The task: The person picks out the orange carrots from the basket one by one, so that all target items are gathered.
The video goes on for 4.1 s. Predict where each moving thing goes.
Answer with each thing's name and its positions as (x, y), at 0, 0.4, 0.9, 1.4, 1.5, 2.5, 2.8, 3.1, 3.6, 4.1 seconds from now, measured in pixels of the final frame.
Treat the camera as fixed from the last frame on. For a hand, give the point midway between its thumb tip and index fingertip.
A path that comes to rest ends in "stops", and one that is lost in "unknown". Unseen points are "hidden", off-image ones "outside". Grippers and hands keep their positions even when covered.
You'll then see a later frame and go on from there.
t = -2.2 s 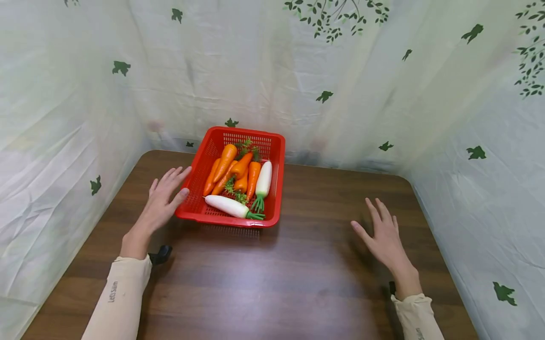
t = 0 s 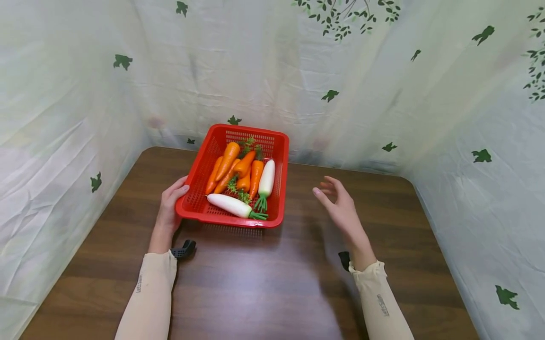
right hand: (310, 183) (300, 176) (284, 164) (268, 158) (264, 158) (245, 159) (241, 156) (241, 155) (236, 157) (232, 157)

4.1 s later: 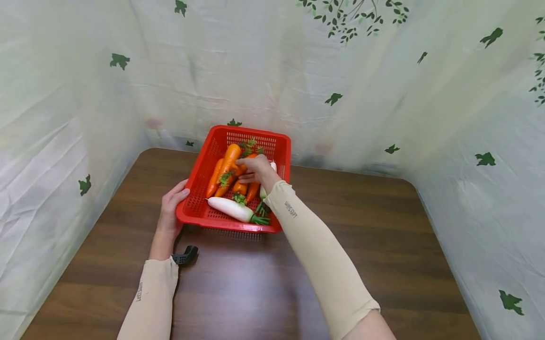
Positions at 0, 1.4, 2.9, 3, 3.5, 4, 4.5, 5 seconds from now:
short orange carrot: (239, 167) (249, 172) (308, 168) (312, 171) (322, 182) (325, 194) (326, 196) (329, 200)
right hand: (233, 162) (240, 170) (293, 170) (296, 173) (308, 183) (313, 195) (315, 197) (320, 185)

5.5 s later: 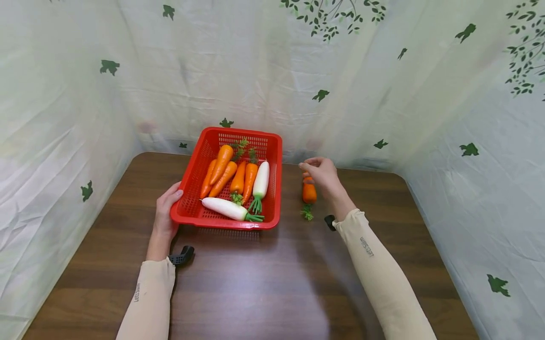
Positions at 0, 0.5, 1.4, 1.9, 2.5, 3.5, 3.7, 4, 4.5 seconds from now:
right hand: (294, 164) (272, 154) (237, 158) (226, 161) (214, 164) (213, 167) (214, 168) (216, 167) (220, 164)

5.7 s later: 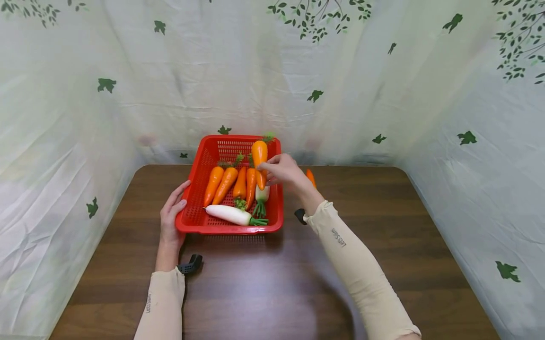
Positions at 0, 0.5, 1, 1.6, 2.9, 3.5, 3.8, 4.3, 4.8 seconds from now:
long orange carrot: (260, 161) (281, 163) (303, 168) (322, 174) (326, 183) stops
right hand: (252, 170) (274, 170) (296, 174) (314, 179) (320, 179) (294, 167) (281, 163) (263, 157) (245, 160)

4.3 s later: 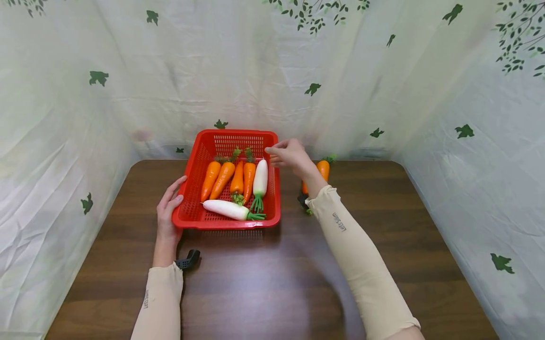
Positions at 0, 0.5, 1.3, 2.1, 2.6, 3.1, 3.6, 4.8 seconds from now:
long orange carrot: (223, 178) (223, 178) (223, 178) (223, 178) (218, 181) (213, 181) (212, 181) (220, 173)
right hand: (260, 152) (242, 155) (221, 162) (217, 161) (214, 163) (215, 166) (207, 171) (219, 163)

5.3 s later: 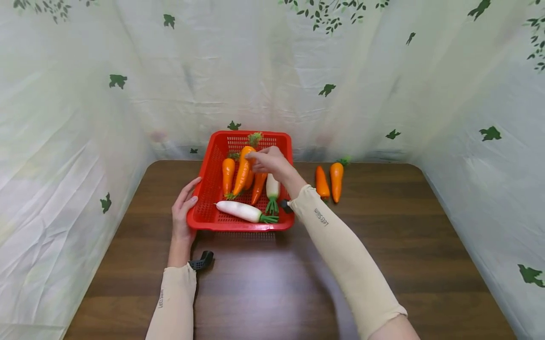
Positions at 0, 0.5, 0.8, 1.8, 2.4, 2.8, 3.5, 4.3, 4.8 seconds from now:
long orange carrot: (243, 170) (258, 168) (271, 168) (318, 177) (343, 177) (350, 179) (353, 185) (356, 186) (360, 192)
right hand: (242, 161) (254, 157) (267, 158) (314, 164) (340, 165) (347, 167) (349, 176) (353, 170) (339, 162)

